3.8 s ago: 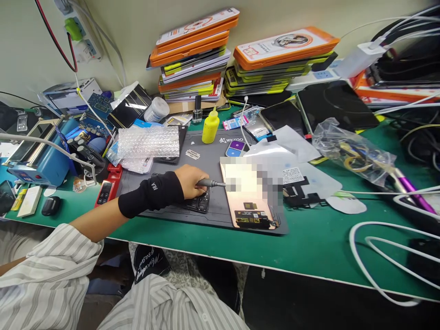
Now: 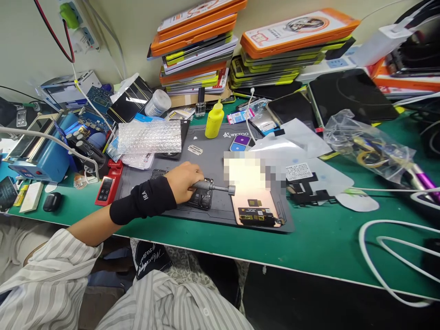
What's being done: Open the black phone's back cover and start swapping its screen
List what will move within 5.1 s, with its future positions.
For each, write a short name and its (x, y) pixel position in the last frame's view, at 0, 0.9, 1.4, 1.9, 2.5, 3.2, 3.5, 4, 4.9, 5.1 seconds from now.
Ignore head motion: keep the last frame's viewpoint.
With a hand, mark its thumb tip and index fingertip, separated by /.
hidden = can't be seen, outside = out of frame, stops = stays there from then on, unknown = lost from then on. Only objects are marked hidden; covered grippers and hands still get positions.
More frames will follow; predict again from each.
grey precision screwdriver: (208, 186) (207, 189) (210, 185) (212, 183) (210, 186) (211, 181) (208, 180) (191, 167) (201, 180) (187, 178)
dark smartphone with purple edges: hidden hidden (306, 249) (306, 246) (308, 245) (304, 251) (313, 247) (329, 213) (349, 171) (349, 171)
copper-backed replacement screen: (252, 192) (252, 192) (252, 192) (252, 192) (252, 192) (252, 192) (252, 192) (252, 192) (244, 182) (237, 182)
left hand: (191, 186)/(195, 190) (195, 190)/(196, 194) (198, 186)/(194, 189) (197, 185)/(197, 187) (196, 184)/(198, 186) (197, 183)/(198, 186) (200, 182)/(197, 185) (190, 174)/(183, 178) (201, 205)/(191, 179) (190, 202)/(180, 177)

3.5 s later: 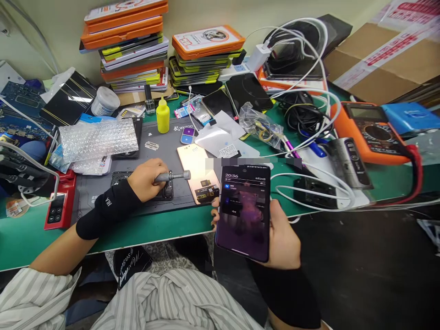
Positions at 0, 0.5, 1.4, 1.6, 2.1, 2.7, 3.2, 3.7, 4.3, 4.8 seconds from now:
grey precision screwdriver: (167, 176) (150, 167) (162, 177) (149, 178) (149, 164) (160, 163) (166, 162) (176, 154) (181, 150) (181, 151)
dark smartphone with purple edges: (243, 210) (250, 183) (258, 149) stops
copper-backed replacement screen: (198, 172) (198, 172) (193, 173) (186, 174) stops
left hand: (161, 180)/(159, 183) (150, 174)/(145, 179) (166, 200)/(154, 178) (155, 200)/(143, 179) (154, 188)/(148, 176) (148, 182)/(152, 184) (148, 184)/(151, 183) (150, 181)/(152, 185) stops

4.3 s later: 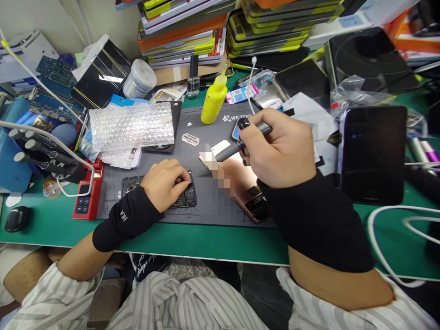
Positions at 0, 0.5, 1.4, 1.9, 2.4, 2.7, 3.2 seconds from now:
grey precision screwdriver: (235, 148) (237, 150) (194, 151) (207, 150) (215, 148) (212, 150) (206, 159)
left hand: (188, 182)/(185, 185) (185, 184)/(184, 183) (173, 189)/(178, 179) (187, 210)/(176, 182) (181, 205)/(184, 185) (181, 210)/(179, 188) (181, 211)/(178, 189)
right hand: (242, 130)/(245, 140) (243, 131)/(246, 142) (184, 160)/(195, 145) (192, 157)/(206, 146) (201, 151)/(220, 143) (193, 156)/(213, 149) (186, 161)/(207, 165)

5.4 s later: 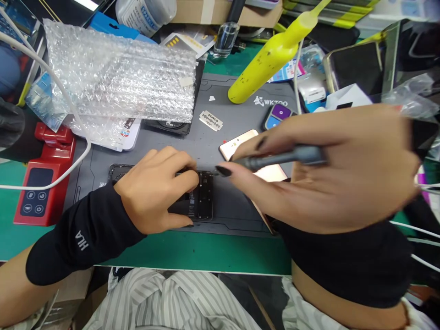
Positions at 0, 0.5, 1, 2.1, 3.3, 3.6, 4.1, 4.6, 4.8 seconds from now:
grey precision screwdriver: (269, 160) (277, 152) (276, 162) (262, 166) (268, 167) (261, 166) (266, 166) (264, 171) (262, 165)
left hand: (188, 214)/(184, 183) (190, 215)/(184, 183) (188, 215)/(185, 183) (191, 219)/(180, 184) (190, 222)/(181, 184) stops
right hand: (229, 162)/(263, 164) (241, 149)/(268, 160) (234, 147)/(268, 166) (241, 182)/(250, 181) (246, 181)/(272, 164) (241, 172)/(276, 153) (247, 176)/(285, 155) (246, 187)/(267, 174) (248, 176)/(280, 160)

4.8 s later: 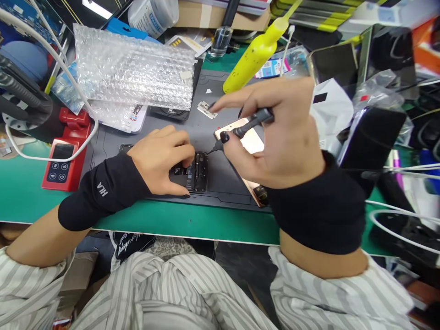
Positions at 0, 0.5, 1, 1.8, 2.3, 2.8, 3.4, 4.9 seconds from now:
grey precision screwdriver: (241, 131) (243, 132) (271, 116) (229, 135) (229, 129) (225, 137) (229, 141) hidden
left hand: (188, 195)/(180, 162) (191, 195)/(179, 163) (203, 149)/(199, 144) (181, 147)/(181, 148) (194, 168)/(184, 159) (178, 162)/(184, 160) stops
right hand: (234, 145)/(249, 121) (244, 148)/(253, 121) (241, 130)/(297, 105) (203, 125)/(233, 125) (214, 135)/(237, 120) (209, 138)/(231, 130) (212, 157)/(222, 139) unknown

